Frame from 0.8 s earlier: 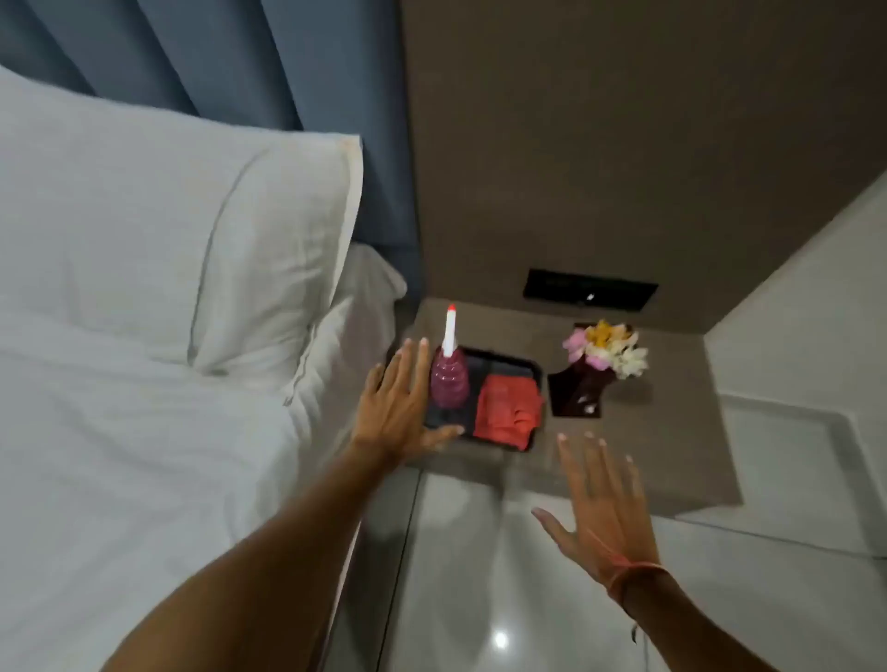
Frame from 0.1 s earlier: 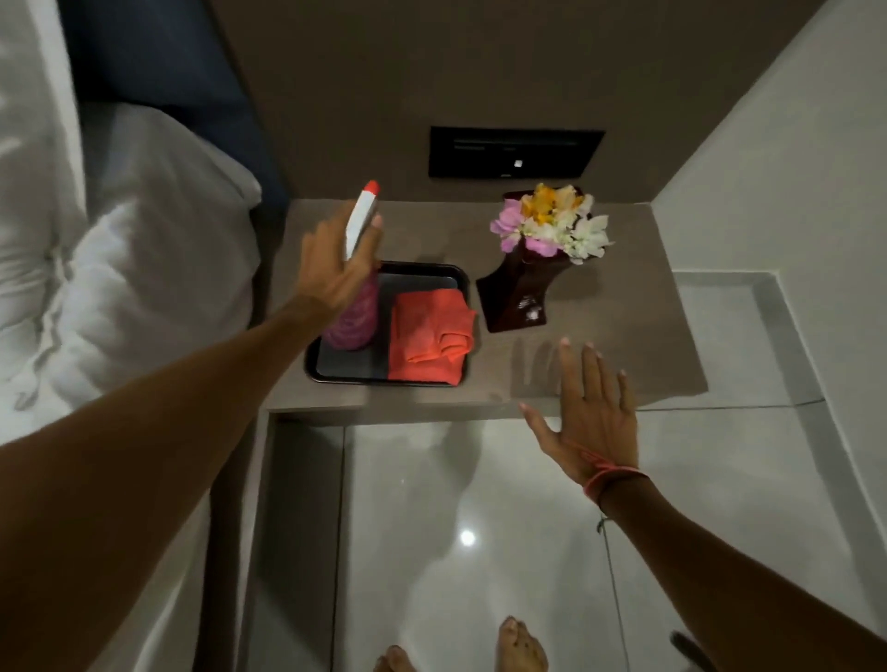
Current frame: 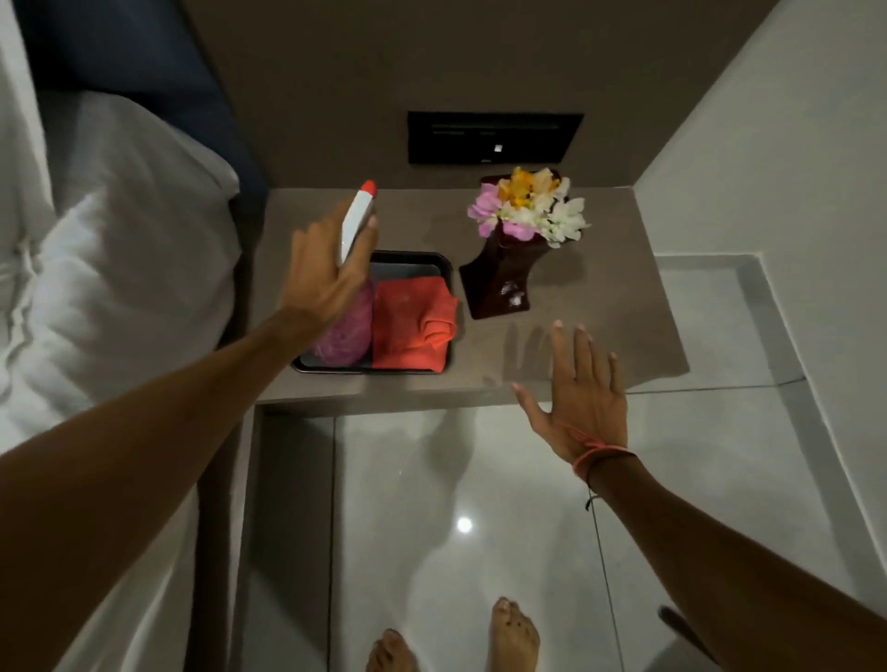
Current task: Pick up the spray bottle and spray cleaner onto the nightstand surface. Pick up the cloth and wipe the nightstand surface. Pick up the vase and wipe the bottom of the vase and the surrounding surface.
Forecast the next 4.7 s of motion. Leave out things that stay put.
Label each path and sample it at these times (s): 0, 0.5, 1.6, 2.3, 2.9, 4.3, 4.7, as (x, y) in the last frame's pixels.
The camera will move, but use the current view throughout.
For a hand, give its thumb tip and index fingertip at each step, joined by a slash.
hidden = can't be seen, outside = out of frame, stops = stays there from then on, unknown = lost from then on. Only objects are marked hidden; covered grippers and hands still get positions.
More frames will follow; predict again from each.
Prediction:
pink spray bottle: (348, 296) (439, 478) (333, 287) (305, 287) (307, 201) stops
red cloth: (413, 324) (413, 324) (413, 324) (406, 325) (413, 335) (515, 247) (519, 317)
left hand: (369, 217)/(363, 229) (496, 375)/(485, 392) (322, 187)/(322, 220) (327, 260)/(276, 241) (321, 392)/(299, 375) (538, 187)/(546, 134) (536, 186)/(545, 134)
right hand: (518, 384)/(565, 327) (576, 396)/(619, 342) (512, 393)/(541, 347) (421, 303)/(427, 294) (409, 342)/(409, 299) (516, 282)/(532, 232) (510, 354)/(517, 306)

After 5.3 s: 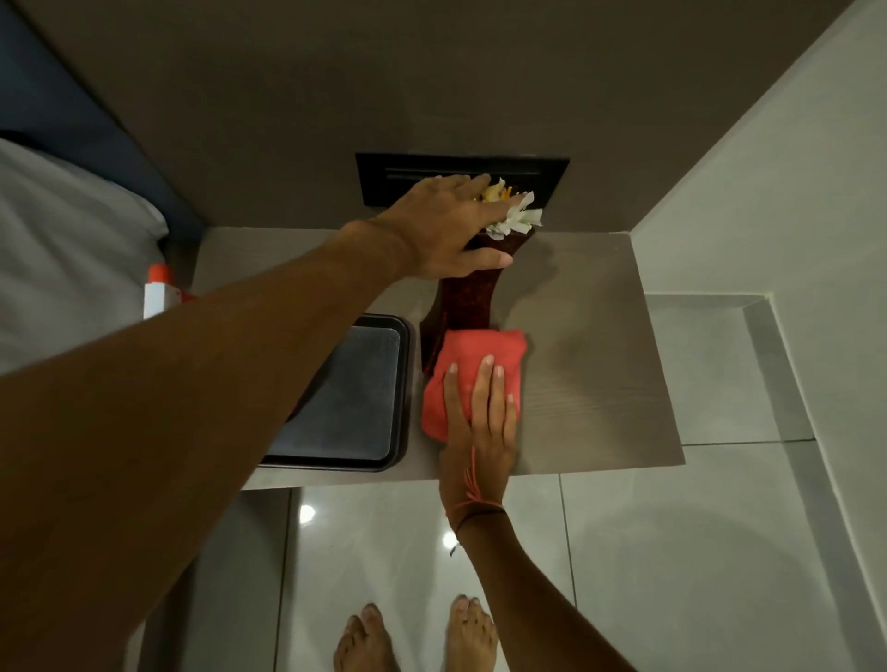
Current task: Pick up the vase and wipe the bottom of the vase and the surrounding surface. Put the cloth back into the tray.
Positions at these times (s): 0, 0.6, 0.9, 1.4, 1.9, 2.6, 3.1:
red cloth: (474, 380) (491, 351) (572, 324) (524, 343) (534, 379) (449, 459) (383, 475)
left hand: (502, 257)/(512, 194) (500, 260)/(511, 197) (504, 257)/(518, 198) (505, 268)/(523, 212) (501, 283)/(520, 225) (510, 321)/(537, 256) (433, 315)/(420, 265)
right hand: (447, 411)/(458, 370) (474, 400)/(486, 346) (553, 366)/(587, 321) (519, 385)/(502, 347) (505, 404)/(539, 338) (457, 449)/(468, 417) (420, 443)/(405, 408)

